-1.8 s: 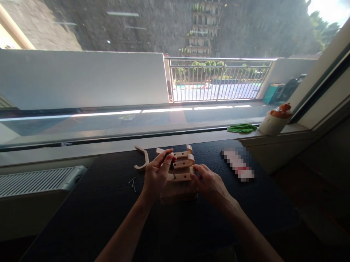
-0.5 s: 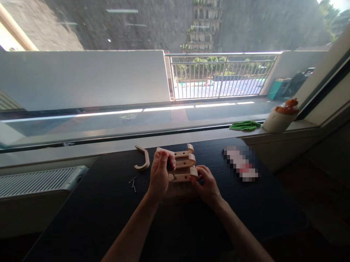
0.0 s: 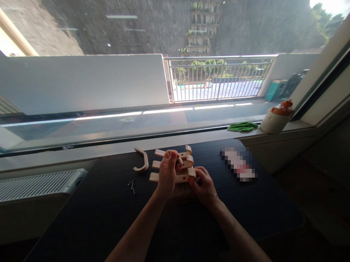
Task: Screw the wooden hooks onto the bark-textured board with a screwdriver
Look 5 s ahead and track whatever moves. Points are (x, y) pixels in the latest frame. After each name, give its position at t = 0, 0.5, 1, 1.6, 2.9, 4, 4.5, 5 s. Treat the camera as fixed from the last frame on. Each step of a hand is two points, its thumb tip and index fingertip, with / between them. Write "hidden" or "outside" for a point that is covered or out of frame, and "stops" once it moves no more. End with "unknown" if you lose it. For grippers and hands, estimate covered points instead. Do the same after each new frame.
short black-handled screwdriver: (177, 166) (169, 167) (166, 163) (170, 170) (169, 171) (170, 168) (164, 168) (173, 167)
left hand: (175, 153)/(179, 158) (168, 155)/(174, 165) (173, 160)/(173, 159) (169, 159)/(176, 162) (169, 160)/(172, 165) (167, 157)/(177, 159) (169, 158)/(170, 160) (171, 156)/(181, 160)

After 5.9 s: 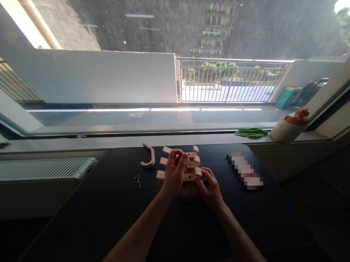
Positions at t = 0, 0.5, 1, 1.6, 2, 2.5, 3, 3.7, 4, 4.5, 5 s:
short black-handled screwdriver: (179, 162) (180, 166) (177, 165) (178, 163) (177, 166) (182, 164) (178, 166) (177, 170) (178, 167) (177, 168) (183, 164)

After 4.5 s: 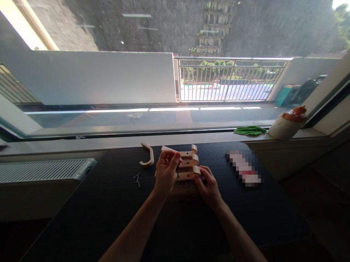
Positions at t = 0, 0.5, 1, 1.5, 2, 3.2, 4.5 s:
left hand: (179, 156)/(178, 156) (179, 153)/(188, 155) (181, 157)/(181, 153) (175, 156)/(179, 154) (175, 155)/(181, 154) (176, 156)/(178, 156) (177, 154)/(181, 154)

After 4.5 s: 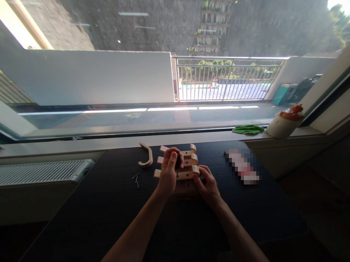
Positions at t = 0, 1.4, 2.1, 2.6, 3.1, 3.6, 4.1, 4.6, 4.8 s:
short black-handled screwdriver: (178, 163) (177, 164) (178, 166) (175, 165) (176, 164) (177, 165) (175, 165) (171, 166) (169, 166)
left hand: (176, 153)/(180, 153) (179, 157)/(181, 158) (178, 155)/(181, 156) (179, 157)/(183, 157) (175, 153)/(184, 154) (177, 155)/(180, 159) (173, 154)/(181, 159) (151, 162)/(156, 159) (147, 173)/(153, 163)
right hand: (196, 176)/(194, 170) (196, 176)/(194, 169) (197, 177)/(195, 170) (197, 177)/(194, 170) (196, 176)/(194, 169) (195, 176)/(193, 170) (185, 165)/(175, 154) (175, 165)/(177, 162) (175, 164)/(172, 166)

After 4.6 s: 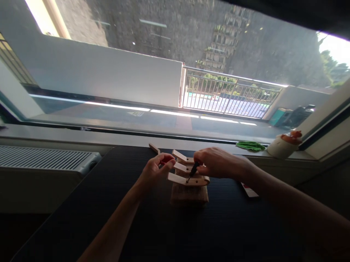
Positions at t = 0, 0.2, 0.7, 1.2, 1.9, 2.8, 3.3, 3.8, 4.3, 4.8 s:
bark-textured board with wooden hooks: (189, 183) (189, 183) (194, 186) (196, 186) (199, 182) (195, 185) stops
short black-handled screwdriver: (194, 170) (191, 170) (190, 178) (190, 175) (198, 171) (194, 180) (195, 180) (193, 180) hidden hidden
left hand: (175, 164)/(177, 162) (168, 174)/(172, 165) (184, 193)/(186, 179) (194, 184)/(194, 181) (201, 179)/(200, 179) (187, 190)/(185, 175) (186, 189)/(185, 181) stops
right hand: (198, 170)/(198, 168) (197, 169)/(193, 170) (194, 175)/(190, 177) (189, 185)/(186, 175) (237, 157)/(229, 149) (198, 175)/(195, 176) (197, 180)/(193, 176) (193, 180)/(195, 178) (192, 181)/(188, 181) (194, 183)/(194, 182)

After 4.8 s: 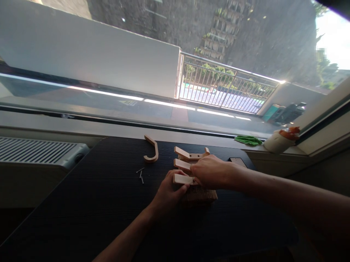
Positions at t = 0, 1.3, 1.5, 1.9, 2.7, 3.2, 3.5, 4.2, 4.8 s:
bark-textured board with wooden hooks: (196, 180) (195, 180) (195, 180) (195, 180) (196, 181) (195, 181) (195, 180) (211, 188) (194, 156)
short black-handled screwdriver: hidden (201, 176) (198, 175) (200, 172) (199, 177) (195, 178) (195, 176) (216, 181) (205, 159)
left hand: (187, 186)/(185, 176) (187, 185)/(185, 177) (186, 185)/(185, 177) (187, 185)/(185, 177) (188, 186)/(186, 177) (186, 185)/(185, 176) (185, 187)/(182, 171) (206, 187)/(199, 169) (187, 155)/(182, 143)
right hand: (197, 180)/(196, 178) (208, 178)/(205, 176) (207, 172)/(200, 175) (199, 175)/(200, 170) (197, 173)/(201, 171) (197, 176)/(197, 179) (196, 177)/(199, 176) (221, 180)/(221, 180) (207, 159)/(204, 160)

